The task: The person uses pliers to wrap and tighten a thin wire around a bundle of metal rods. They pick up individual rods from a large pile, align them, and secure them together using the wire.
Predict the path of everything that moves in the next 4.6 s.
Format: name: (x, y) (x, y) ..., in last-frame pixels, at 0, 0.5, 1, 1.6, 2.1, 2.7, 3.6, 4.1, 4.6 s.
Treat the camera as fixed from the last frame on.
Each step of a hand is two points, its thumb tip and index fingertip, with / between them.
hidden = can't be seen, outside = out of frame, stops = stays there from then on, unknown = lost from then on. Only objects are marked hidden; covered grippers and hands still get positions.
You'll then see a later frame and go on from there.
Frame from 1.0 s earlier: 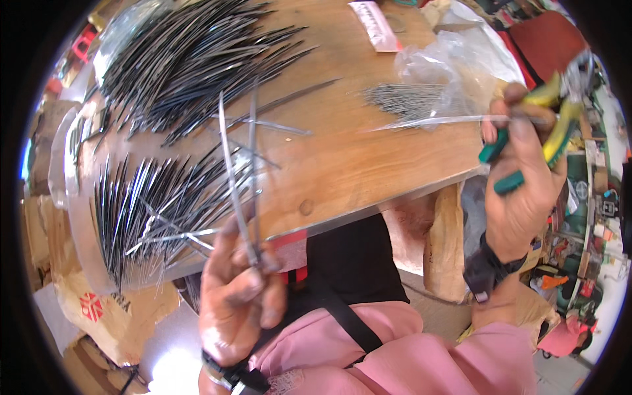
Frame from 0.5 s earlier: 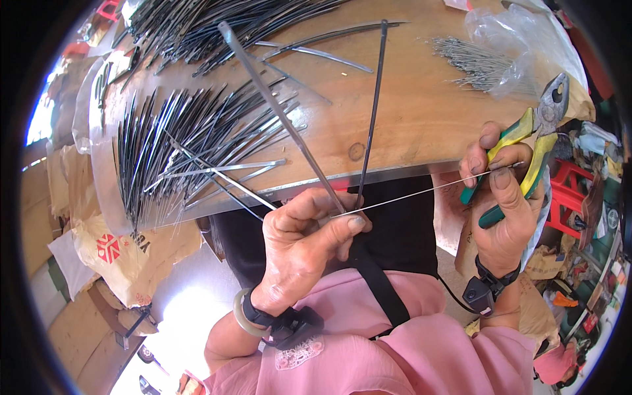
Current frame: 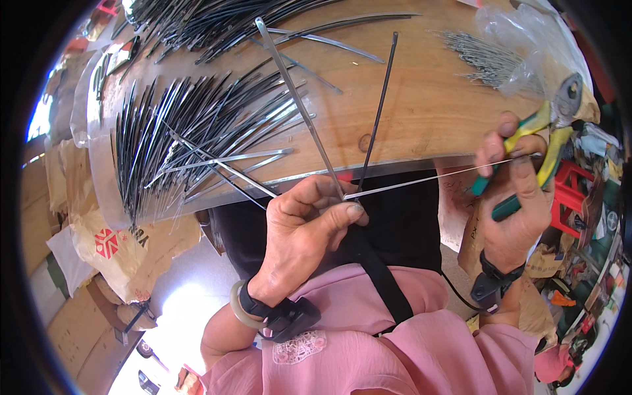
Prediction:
yellow and green pliers: (543, 136) (530, 144) (460, 161) (473, 157) (445, 174) (405, 182) (418, 213) (351, 203) (448, 86)
hinged pair of metal rods: (346, 163) (357, 173) (383, 182) (377, 191) (379, 201) (371, 217) (379, 219) (305, 194) hidden
thin silver wire: (434, 178) (448, 181) (416, 203) (413, 209) (409, 216) (391, 220) hidden hidden hidden
left hand: (357, 207)/(354, 194) (355, 219)/(357, 205) (372, 227)/(373, 213) (369, 234)/(372, 223) (369, 243)/(372, 234) (357, 249)/(371, 225) (351, 219)/(359, 215) (284, 212)/(290, 202) (226, 189)/(200, 131)
right hand: (523, 167)/(518, 149) (508, 173)/(502, 153) (430, 203)/(431, 185) (444, 199)/(442, 189) (443, 216)/(448, 194) (433, 206)/(431, 192) (419, 260)/(416, 220) (377, 241)/(376, 208) (450, 114)/(463, 90)

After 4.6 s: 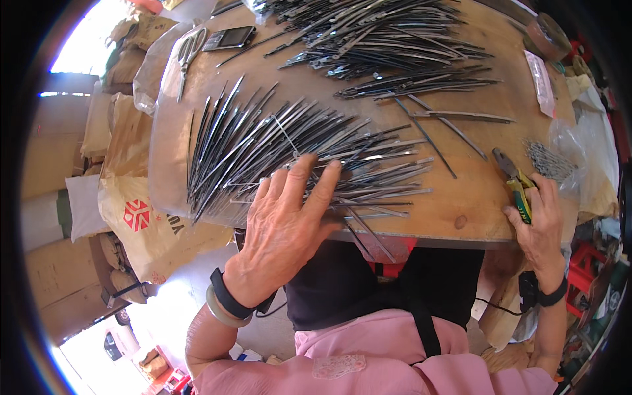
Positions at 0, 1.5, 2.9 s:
bundle of shiny metal rods with wires: (291, 158) (291, 158) (266, 204)
left hand: (328, 224)/(332, 165) (268, 193)/(238, 148) (266, 240)/(279, 209)
right hand: (514, 208)/(528, 191) (346, 222)/(339, 130) (273, 220)/(255, 184)

